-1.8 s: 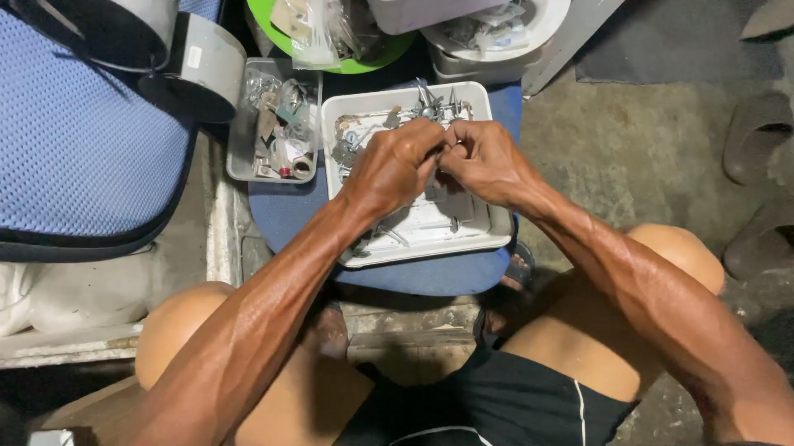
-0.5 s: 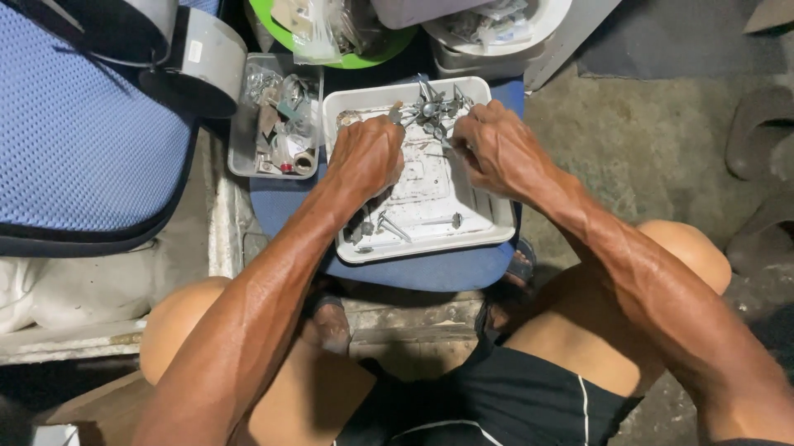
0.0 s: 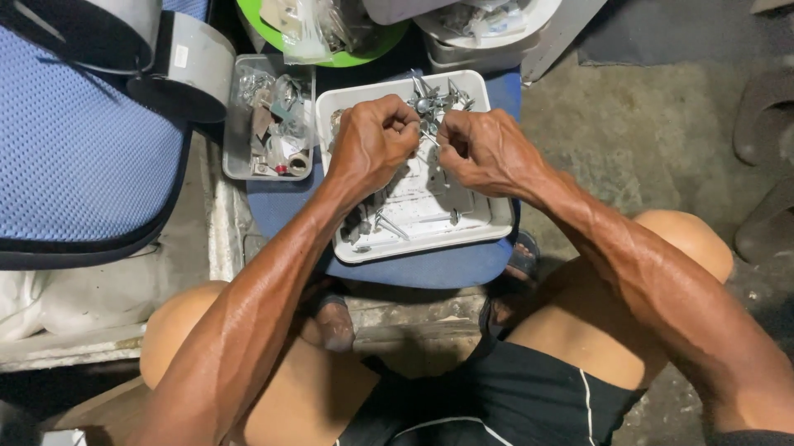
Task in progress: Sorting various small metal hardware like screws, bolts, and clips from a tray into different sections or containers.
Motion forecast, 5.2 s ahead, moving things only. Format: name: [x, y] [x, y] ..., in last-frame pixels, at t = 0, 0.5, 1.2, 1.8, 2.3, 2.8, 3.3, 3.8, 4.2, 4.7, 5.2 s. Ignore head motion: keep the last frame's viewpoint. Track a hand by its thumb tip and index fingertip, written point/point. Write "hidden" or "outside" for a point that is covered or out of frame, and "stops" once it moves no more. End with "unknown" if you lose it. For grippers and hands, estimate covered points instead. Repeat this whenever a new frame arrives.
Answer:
silver roofing nail: [435, 142] [432, 138] [424, 123] [427, 117] [446, 106] [459, 132] hidden hidden hidden hidden hidden
silver roofing nail: hidden hidden hidden hidden hidden hidden [444, 135] [419, 136] [415, 137] [414, 142] [450, 126]
dark square rubber washer: hidden hidden hidden hidden hidden hidden hidden [393, 127] [401, 129] [409, 136] hidden
left hand: [411, 128]/[417, 128] [420, 136]/[426, 139] [417, 111]/[413, 115] [418, 103]/[416, 111] [381, 102]/[388, 111] [338, 155]/[356, 162] [365, 144]/[366, 150] [384, 127]/[390, 119] [387, 136]/[396, 126] [398, 139]/[409, 131] [379, 120]/[391, 114]
right hand: [447, 148]/[455, 154] [442, 145]/[445, 155] [435, 125]/[437, 132] [426, 136]/[428, 78] [447, 100]/[454, 83] [478, 147]/[468, 131] [462, 143]/[461, 143] [432, 140]/[431, 133] [426, 142]/[426, 135] [422, 148]/[425, 142] [454, 135]/[459, 119]

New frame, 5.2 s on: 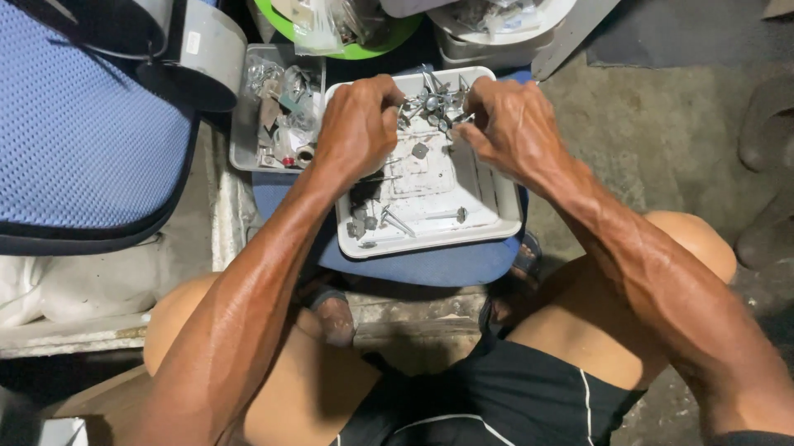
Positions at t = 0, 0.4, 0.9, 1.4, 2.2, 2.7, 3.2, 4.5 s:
silver roofing nail: [397, 222] [397, 222] [397, 222] [402, 222] [407, 183] [423, 138] [424, 135] [444, 139]
silver roofing nail: [450, 216] [455, 213] [451, 174] [463, 173] stops
left hand: [390, 113]/[402, 108] [361, 153]/[371, 155] [379, 151]/[387, 152] [386, 127]/[395, 130] [392, 129]/[399, 127] [392, 135]/[402, 131] [396, 131]/[399, 124] [408, 139]/[413, 150]
right hand: [465, 130]/[471, 115] [465, 222]/[456, 209] [452, 184]/[442, 172] [404, 220]/[387, 209] [417, 189]/[404, 177] [435, 145]/[428, 121] [432, 141]/[430, 122] [452, 145]/[449, 133]

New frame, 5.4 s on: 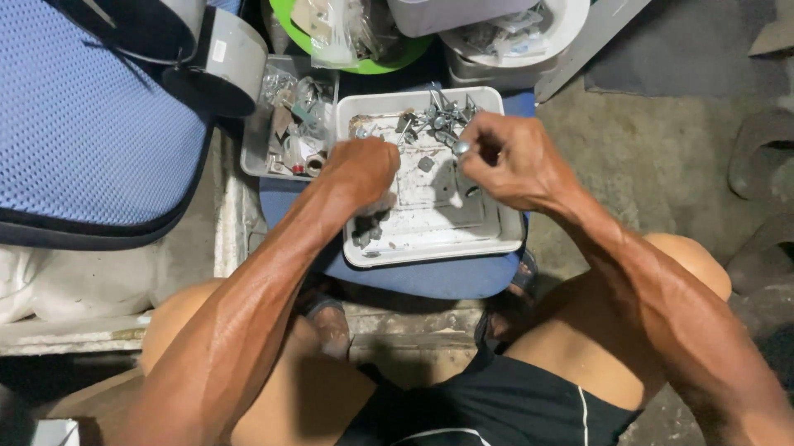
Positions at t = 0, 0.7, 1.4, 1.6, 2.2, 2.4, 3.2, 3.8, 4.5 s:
silver roofing nail: [460, 149] [483, 141] [456, 154] [454, 152] [446, 138] [440, 138] [472, 136] hidden hidden
dark square rubber washer: hidden [433, 165] [437, 153] [437, 157] [434, 134] hidden hidden hidden hidden
left hand: [379, 185]/[380, 190] [420, 162]/[428, 173] [428, 158]/[433, 150] [426, 160]/[430, 159] [421, 142]/[426, 141] [425, 137]/[432, 137] [411, 154]/[423, 155] [418, 146]/[424, 148] [426, 142]/[431, 133]
right hand: [473, 161]/[470, 154] [480, 147]/[473, 139] [457, 159]/[455, 155] [450, 158]/[452, 152] [451, 142]/[438, 126] [444, 140]/[429, 122] [497, 143]/[477, 137] [465, 163]/[463, 152] [466, 166]/[462, 167]

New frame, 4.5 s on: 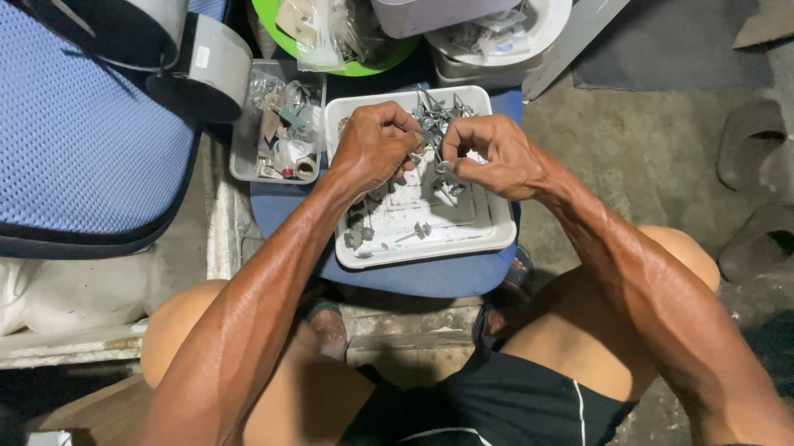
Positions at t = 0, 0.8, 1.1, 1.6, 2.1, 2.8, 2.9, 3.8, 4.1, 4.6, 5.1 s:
silver roofing nail: [442, 162] [440, 162] [440, 150] [467, 155] hidden hidden hidden hidden hidden hidden hidden
silver roofing nail with washer: hidden hidden hidden hidden hidden hidden hidden [434, 143] [435, 118] [452, 116] [450, 118]
left hand: [414, 141]/[418, 132] [415, 148]/[423, 141] [428, 145]/[437, 138] [410, 131]/[409, 136] [370, 169]/[375, 172] [367, 157]/[383, 144] [364, 153]/[389, 143] [383, 190]/[394, 196] [425, 121]/[415, 99] [455, 122]/[451, 110] [445, 121]/[445, 115]
right hand: [454, 165]/[450, 165] [452, 166]/[449, 168] [456, 151]/[451, 148] [474, 163]/[477, 158] [443, 160]/[441, 145] [448, 157]/[433, 127] [453, 163]/[449, 167] [440, 151]/[442, 145] [448, 117]/[450, 118] [467, 115]/[466, 118] [456, 112]/[458, 120]

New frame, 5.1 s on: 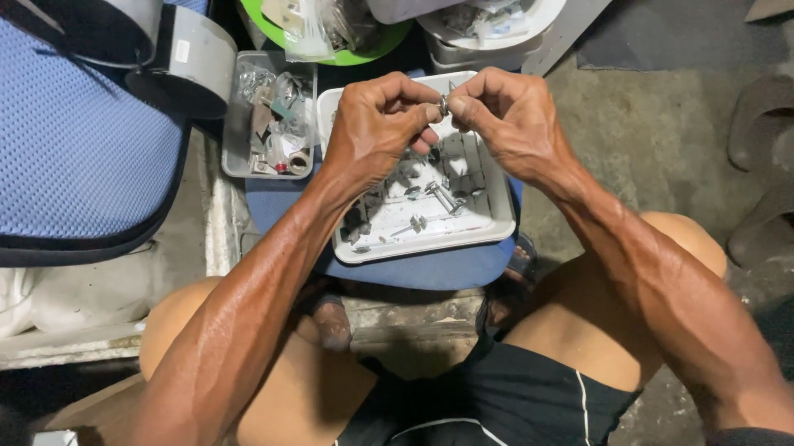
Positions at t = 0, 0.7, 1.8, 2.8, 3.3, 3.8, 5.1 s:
silver roofing nail with washer: [444, 107] [430, 153] hidden hidden hidden hidden hidden
silver roofing nail with washer: hidden hidden [425, 154] [430, 132] [441, 130] [437, 154] hidden
left hand: [439, 110]/[439, 104] [379, 118]/[377, 132] [396, 132]/[390, 129] [421, 142]/[420, 135] [430, 133]/[425, 143] [377, 131]/[382, 137] [434, 109]/[431, 123]
right hand: [450, 100]/[453, 109] [439, 159]/[428, 150] [436, 165]/[432, 163] [446, 131]/[446, 128] [456, 131]/[447, 126] [443, 153]/[442, 146] [452, 118]/[462, 137]

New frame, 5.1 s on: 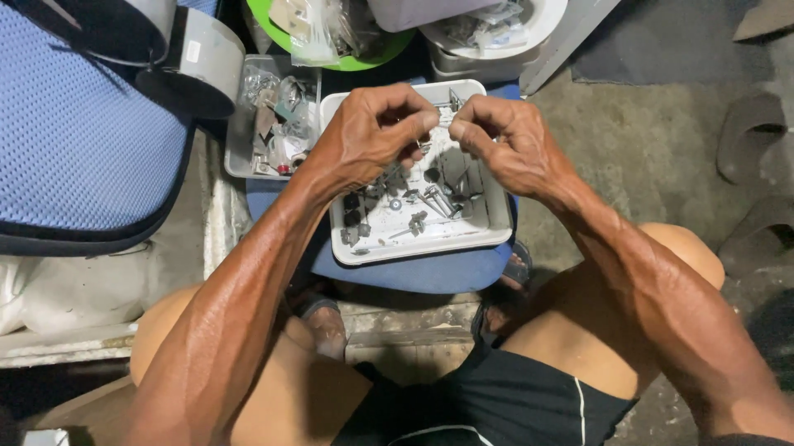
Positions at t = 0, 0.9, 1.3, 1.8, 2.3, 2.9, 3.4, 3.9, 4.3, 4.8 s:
silver roofing nail with washer: [444, 124] [450, 122] [449, 126] [435, 190] hidden hidden hidden hidden hidden hidden
silver roofing nail with washer: hidden hidden hidden hidden [445, 161] [440, 148] [439, 167] [448, 138] [467, 152] [458, 190]
left hand: [435, 116]/[432, 130] [441, 126]/[429, 135] [440, 133]/[445, 128] [386, 172]/[391, 182] [411, 157]/[431, 146] [416, 164]/[418, 172] [419, 168]/[421, 176] [448, 127]/[440, 124] [410, 127]/[398, 135] [420, 164]/[411, 151]
right hand: [452, 125]/[461, 144] [461, 115]/[466, 133] [459, 126]/[461, 108] [444, 184]/[446, 172] [459, 161]/[459, 168] [453, 154]/[451, 135] [449, 172]/[446, 162] [456, 144]/[456, 127] [470, 157]/[465, 148] [489, 205]/[469, 198]

